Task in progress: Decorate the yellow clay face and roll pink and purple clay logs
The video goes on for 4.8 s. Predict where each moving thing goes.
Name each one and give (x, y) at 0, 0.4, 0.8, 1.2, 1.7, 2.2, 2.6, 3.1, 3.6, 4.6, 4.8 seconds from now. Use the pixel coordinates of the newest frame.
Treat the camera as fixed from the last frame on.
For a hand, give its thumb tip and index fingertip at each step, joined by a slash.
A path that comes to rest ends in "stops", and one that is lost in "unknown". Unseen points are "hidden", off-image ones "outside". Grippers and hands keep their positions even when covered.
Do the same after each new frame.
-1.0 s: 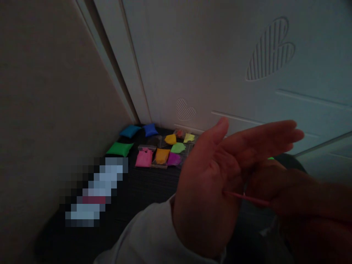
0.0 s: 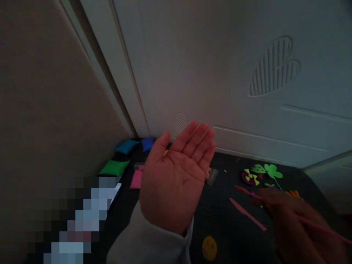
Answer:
pink spatula-tipped sculpting tool: hidden (249, 216) (230, 204) stops
tiny purple clay piece: (186, 181) (178, 180) (176, 209) (188, 216) (201, 230) (202, 230) (202, 230) (219, 223) (229, 221) (227, 219) (226, 217)
left hand: (173, 135)/(196, 125) (164, 142)/(183, 132) (168, 173)/(185, 167) (181, 179)/(201, 177) (185, 188)/(212, 188) (193, 194)/(218, 193) (193, 194)/(218, 194) (216, 216)/(220, 211) (222, 227)/(228, 221) (221, 222)/(225, 217) (221, 219)/(223, 215)

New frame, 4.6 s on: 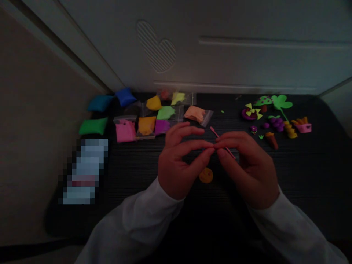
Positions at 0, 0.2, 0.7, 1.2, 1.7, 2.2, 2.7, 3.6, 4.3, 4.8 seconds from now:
tiny purple clay piece: (215, 147) (213, 146) (215, 148) (216, 149) (220, 152) (218, 151) (213, 177) (210, 178) stops
left hand: (209, 152)/(212, 146) (208, 149)/(210, 144) (212, 152)/(214, 148) (213, 154)/(215, 149) (215, 157)/(218, 153) (204, 145)/(209, 137) (206, 186)/(209, 165) stops
right hand: (220, 155)/(215, 149) (222, 155)/(215, 148) (217, 161)/(216, 149) (221, 157)/(218, 149) (224, 155)/(220, 153) (222, 156)/(219, 154) (218, 181)/(214, 178) (214, 182)/(212, 177) stops

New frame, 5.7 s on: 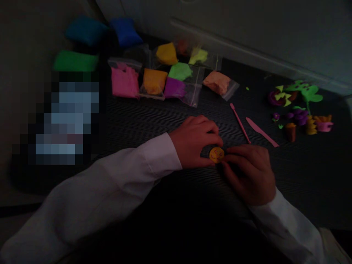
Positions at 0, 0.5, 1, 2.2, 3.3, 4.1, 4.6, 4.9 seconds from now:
tiny purple clay piece: (221, 159) (221, 158) (220, 157) (229, 155) hidden (246, 182) (223, 157) (220, 157)
left hand: (216, 164)/(221, 146) (216, 164)/(221, 146) (216, 163)/(221, 145) (228, 159)/(228, 153) (247, 195)/(241, 186) (244, 192)/(240, 180) (213, 169)/(214, 146) (212, 168)/(214, 147)
right hand: (225, 164)/(224, 159) (224, 163)/(222, 157) (223, 163)/(221, 156) (231, 160)/(230, 155) (252, 191)/(260, 182) (251, 188)/(252, 183) (227, 161)/(225, 157) (225, 161)/(222, 156)

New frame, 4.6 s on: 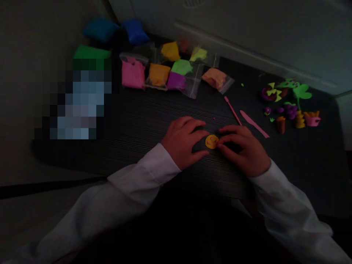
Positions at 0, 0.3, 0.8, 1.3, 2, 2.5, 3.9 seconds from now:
left hand: (207, 153)/(209, 134) (207, 152)/(209, 134) (213, 145)/(218, 140) (217, 147)/(221, 142) stops

